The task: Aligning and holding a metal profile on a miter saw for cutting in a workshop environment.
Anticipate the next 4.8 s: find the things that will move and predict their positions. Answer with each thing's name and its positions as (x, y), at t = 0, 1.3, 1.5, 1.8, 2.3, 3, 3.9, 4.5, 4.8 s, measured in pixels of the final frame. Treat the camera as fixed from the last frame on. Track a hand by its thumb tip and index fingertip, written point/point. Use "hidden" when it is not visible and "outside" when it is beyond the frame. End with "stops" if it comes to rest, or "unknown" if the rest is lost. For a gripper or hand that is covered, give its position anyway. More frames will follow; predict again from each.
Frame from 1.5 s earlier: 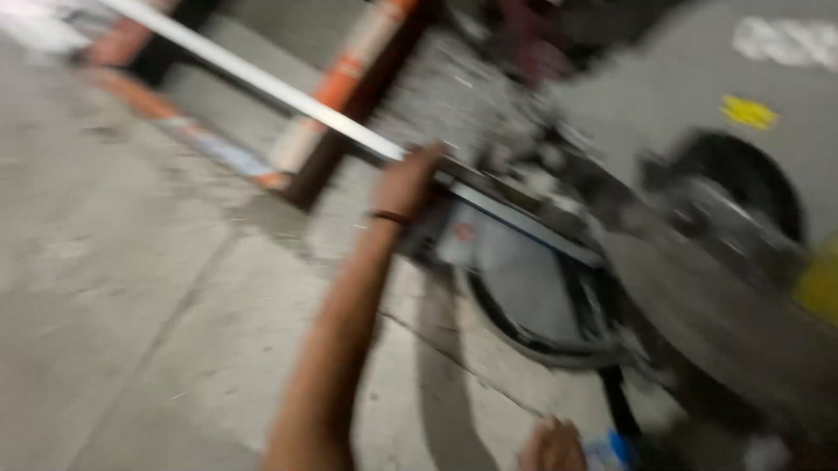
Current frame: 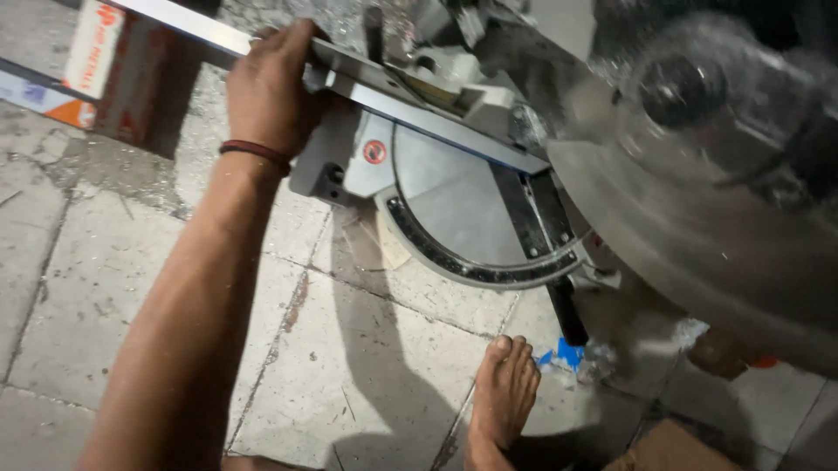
long aluminium profile with blue film: (229, 42) (200, 35) (194, 31) (188, 27) (189, 27) (175, 16) (160, 10) (162, 6) (158, 3)
grey DCA miter saw head: (707, 131) (666, 164) (659, 161) (657, 162) (657, 160) (656, 166) (651, 165) (644, 170) (641, 169)
left hand: (333, 96)/(312, 49) (295, 68)/(299, 47) (293, 78)/(299, 52) (301, 73)/(300, 50) (303, 77)/(301, 49) (301, 69)/(304, 42) (300, 83)/(303, 46) (316, 84)/(308, 50) (323, 90)/(307, 51)
right hand: (507, 339)/(514, 339) (490, 337)/(509, 338) (489, 337)/(502, 341) (489, 341)/(501, 343) (491, 340)/(496, 344) (489, 346)/(493, 345) (488, 348)/(495, 345) (488, 346)/(503, 340) (499, 340)/(512, 336)

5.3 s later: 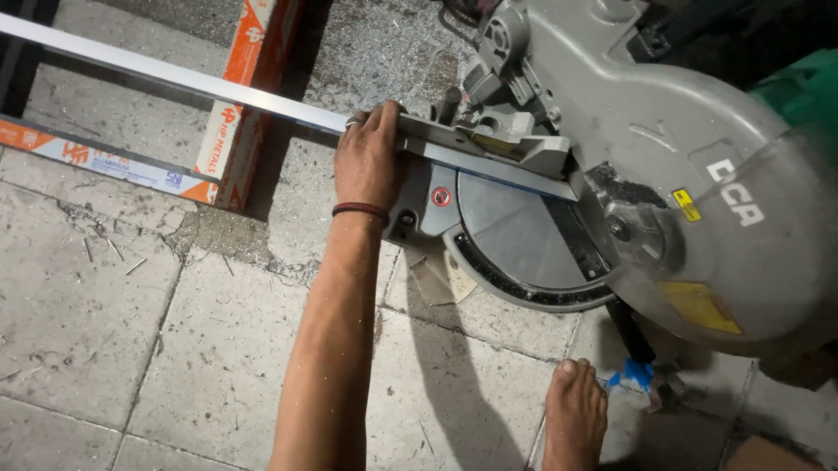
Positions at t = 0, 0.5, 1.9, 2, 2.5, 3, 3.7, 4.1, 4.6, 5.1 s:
long aluminium profile with blue film: (281, 106) (283, 105) (286, 133) (292, 133) (312, 124) (323, 116) (319, 114) (315, 114) (308, 113) (308, 113)
grey DCA miter saw head: (674, 199) (669, 201) (738, 129) (738, 131) (734, 139) (741, 143) (733, 158) (731, 166) (715, 176) (701, 185)
left hand: (405, 159)/(395, 122) (392, 153)/(396, 128) (396, 172)/(374, 151) (389, 167)/(385, 133) (415, 164)/(391, 141) (405, 144)/(389, 136) (408, 151)/(392, 134) (409, 153)/(398, 124) stops

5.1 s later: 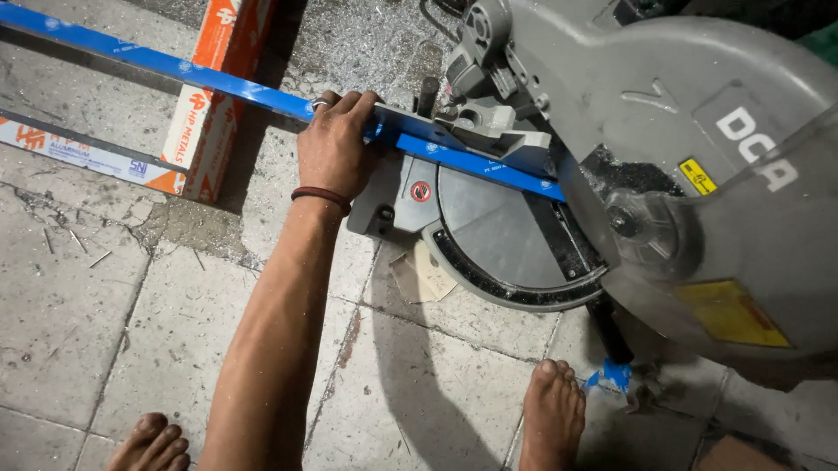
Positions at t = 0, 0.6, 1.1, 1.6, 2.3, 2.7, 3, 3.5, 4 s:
long aluminium profile with blue film: (279, 101) (278, 100) (277, 99) (275, 99) (266, 98) stops
grey DCA miter saw head: (685, 186) (680, 192) (686, 195) (687, 198) (678, 202) (678, 204) (687, 209) (698, 212) (702, 226)

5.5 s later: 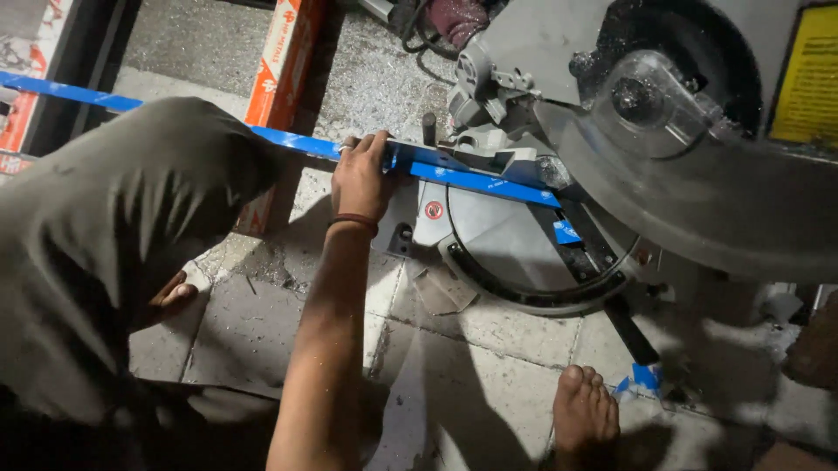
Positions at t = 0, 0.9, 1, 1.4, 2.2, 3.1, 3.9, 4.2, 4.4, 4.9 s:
long aluminium profile with blue film: (295, 141) (304, 144) (306, 144) (314, 148) (294, 143) (257, 135) (266, 132) (259, 131) (256, 130) (241, 129)
small blue profile offcut: (566, 233) (636, 375) (641, 376) (654, 384) (638, 382) (639, 381) (647, 380) stops
right hand: (572, 371)/(577, 373) (647, 370)/(648, 369) (647, 377)/(649, 378) (650, 363)/(649, 359) (601, 366)/(602, 366) (603, 365)/(604, 364) (572, 373)/(575, 377) (564, 379)/(573, 373) (569, 377)/(572, 378) (577, 375)/(578, 383)

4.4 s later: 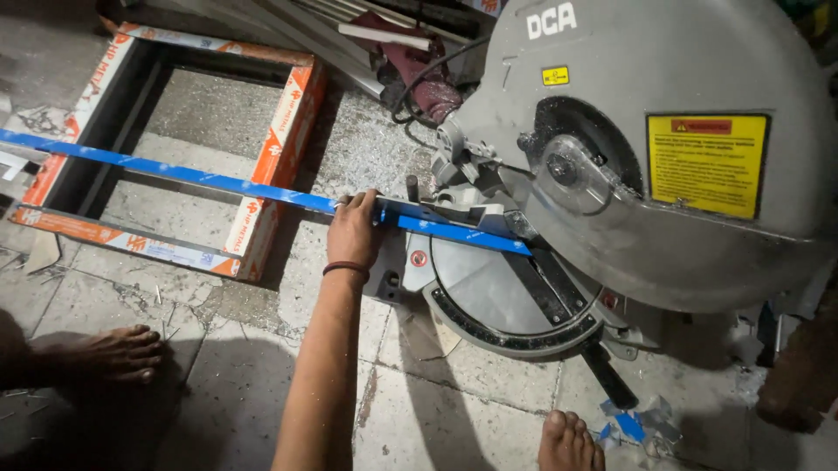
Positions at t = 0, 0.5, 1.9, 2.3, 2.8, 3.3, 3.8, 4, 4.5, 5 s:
long aluminium profile with blue film: (262, 191) (248, 190) (243, 192) (259, 196) (287, 201) (306, 202) stops
grey DCA miter saw head: (625, 150) (625, 150) (625, 150) (625, 150) (625, 150) (621, 158) (622, 170) (621, 174) (620, 175) (605, 184)
left hand: (390, 225)/(377, 204) (392, 233)/(376, 208) (380, 232)/(373, 195) (359, 226)/(369, 212) (365, 221)/(362, 223) (377, 229)/(373, 212) (380, 226)/(371, 214) (375, 227)/(369, 216) (381, 225)/(374, 215) (387, 233)/(372, 205)

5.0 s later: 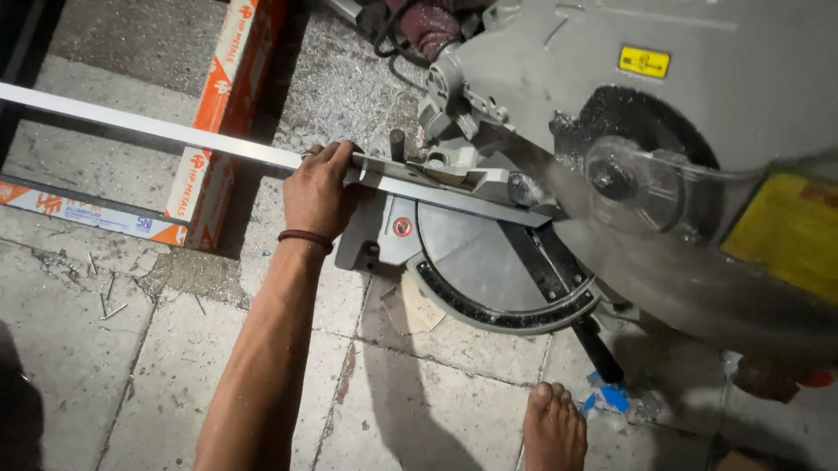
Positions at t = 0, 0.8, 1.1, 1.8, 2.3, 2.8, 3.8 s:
grey DCA miter saw head: (672, 150) (633, 212) (629, 214) (627, 216) (625, 217) (621, 219) (609, 227)

